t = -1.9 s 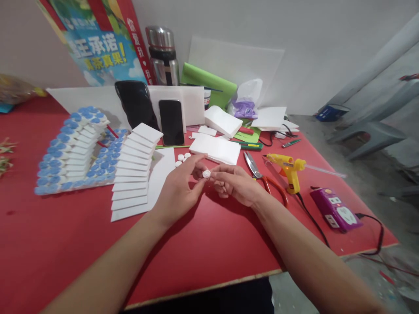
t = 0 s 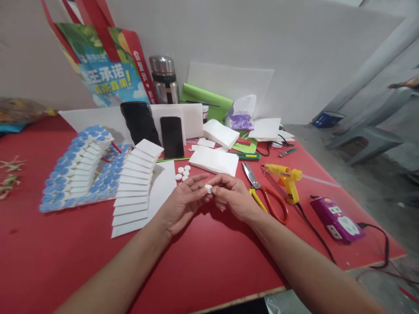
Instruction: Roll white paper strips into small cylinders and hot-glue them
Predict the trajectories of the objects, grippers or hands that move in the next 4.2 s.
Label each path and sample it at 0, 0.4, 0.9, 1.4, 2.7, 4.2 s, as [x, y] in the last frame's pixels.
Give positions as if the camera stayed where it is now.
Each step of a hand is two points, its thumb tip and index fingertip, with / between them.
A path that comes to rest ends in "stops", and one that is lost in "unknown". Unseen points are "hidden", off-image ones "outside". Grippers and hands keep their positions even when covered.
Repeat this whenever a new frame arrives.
small white paper roll: [208, 188] [203, 183] [185, 173] [193, 184] stops
left hand: [210, 189]/[207, 176] [204, 184]/[199, 168] [186, 174]/[184, 159] [193, 184]/[199, 175] [209, 185]/[224, 184] [236, 239]/[223, 243]
right hand: [210, 188]/[210, 188] [214, 184]/[212, 173] [225, 170]/[224, 175] [218, 174]/[215, 178] [219, 179]/[219, 184] [201, 164]/[201, 172]

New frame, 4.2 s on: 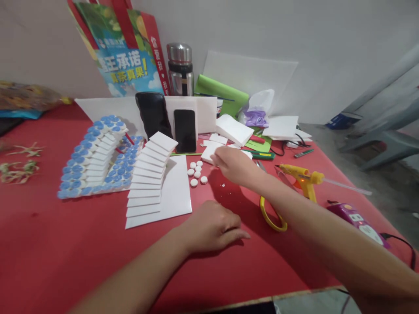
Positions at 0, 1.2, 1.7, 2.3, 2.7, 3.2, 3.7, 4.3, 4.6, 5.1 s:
left hand: [252, 238]/[236, 241] [244, 214]/[230, 226] [237, 203]/[233, 211] [201, 171]/[202, 172] [201, 172]/[199, 175] [201, 174]/[202, 172] [202, 171]/[202, 172] [221, 186]/[226, 187] [223, 187]/[228, 188] [195, 169]/[203, 148]
right hand: [215, 159]/[213, 167] [261, 165]/[269, 184] [248, 157]/[259, 169] [250, 161]/[248, 167] [247, 161]/[249, 168] [246, 162]/[247, 169] [260, 158]/[257, 161] [259, 157]/[270, 167] [257, 181]/[272, 177] [208, 251]/[195, 227]

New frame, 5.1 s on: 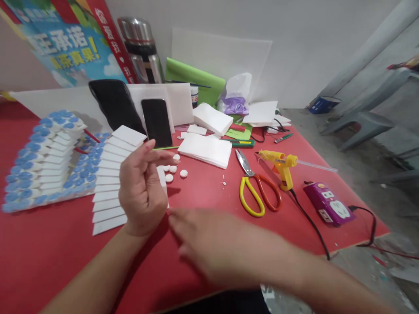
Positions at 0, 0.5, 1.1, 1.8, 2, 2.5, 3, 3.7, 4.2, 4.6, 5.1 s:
thin white paper sheet: [206, 148] [206, 148] [206, 148] [205, 140] [205, 169] [201, 175] [205, 179] [204, 188] [206, 190] [209, 200] [209, 201]
left hand: [155, 167]/[159, 143] [174, 176]/[181, 156] [172, 173]/[177, 158] [178, 170]/[156, 140] [181, 166]/[170, 144] [182, 166]/[184, 165] [171, 170]/[179, 172] [176, 174]/[182, 174] [187, 174]/[189, 170] [192, 183]/[198, 176] [193, 184]/[199, 177]
right hand: [177, 252]/[165, 228] [183, 237]/[196, 193] [206, 160]/[207, 151] [224, 146]/[226, 150] [223, 157]/[228, 157] [202, 167]/[196, 162] [209, 164]/[206, 164] [205, 173]/[195, 170] [208, 171]/[199, 172] [208, 163]/[214, 164] [210, 152]/[221, 163]

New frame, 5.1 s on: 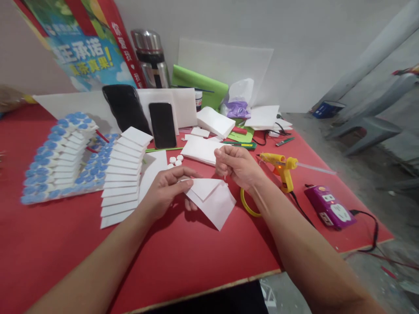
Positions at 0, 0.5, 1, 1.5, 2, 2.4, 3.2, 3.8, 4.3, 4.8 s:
thin white paper sheet: [211, 199] [209, 197] [213, 185] [214, 182] [214, 179] [218, 189] [198, 172] [225, 202] [228, 196] [231, 199]
left hand: [196, 181]/[202, 175] [195, 180]/[198, 176] [191, 171]/[193, 168] [189, 175]/[196, 167] [190, 173]/[194, 165] [196, 177]/[203, 171] [189, 169]/[194, 165] [196, 186]/[194, 187] [198, 181]/[197, 179] [194, 178]/[195, 182]
right hand: [213, 152]/[223, 162] [210, 161]/[206, 154] [203, 174]/[205, 169] [212, 175]/[206, 165] [222, 170]/[214, 168] [206, 178]/[200, 172] [208, 173]/[192, 170] [210, 161]/[202, 168] [195, 186]/[203, 190] [198, 178]/[203, 187]

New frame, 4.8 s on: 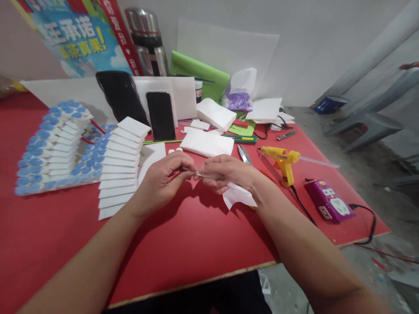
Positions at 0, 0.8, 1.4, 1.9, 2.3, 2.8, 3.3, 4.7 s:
thin white paper sheet: [231, 191] [233, 194] [227, 192] [205, 171] [227, 196] [191, 168] [193, 164] [206, 195]
left hand: [193, 170]/[194, 174] [196, 172]/[194, 172] [195, 173]/[194, 172] [195, 169]/[190, 170] [190, 171]/[192, 175] [189, 164]/[191, 173] [195, 167]/[189, 171] [193, 165]/[194, 163]
right hand: [197, 170]/[203, 179] [196, 174]/[204, 177] [198, 171]/[204, 172] [197, 172]/[202, 176] [196, 174]/[201, 174] [199, 170]/[201, 171] [197, 168]/[200, 169] [192, 161]/[197, 163]

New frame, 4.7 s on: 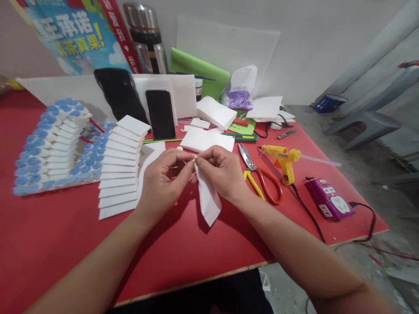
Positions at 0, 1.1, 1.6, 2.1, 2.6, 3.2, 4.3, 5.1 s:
thin white paper sheet: [208, 194] [217, 189] [216, 191] [216, 190] [212, 190] [213, 190] [209, 187] [213, 188]

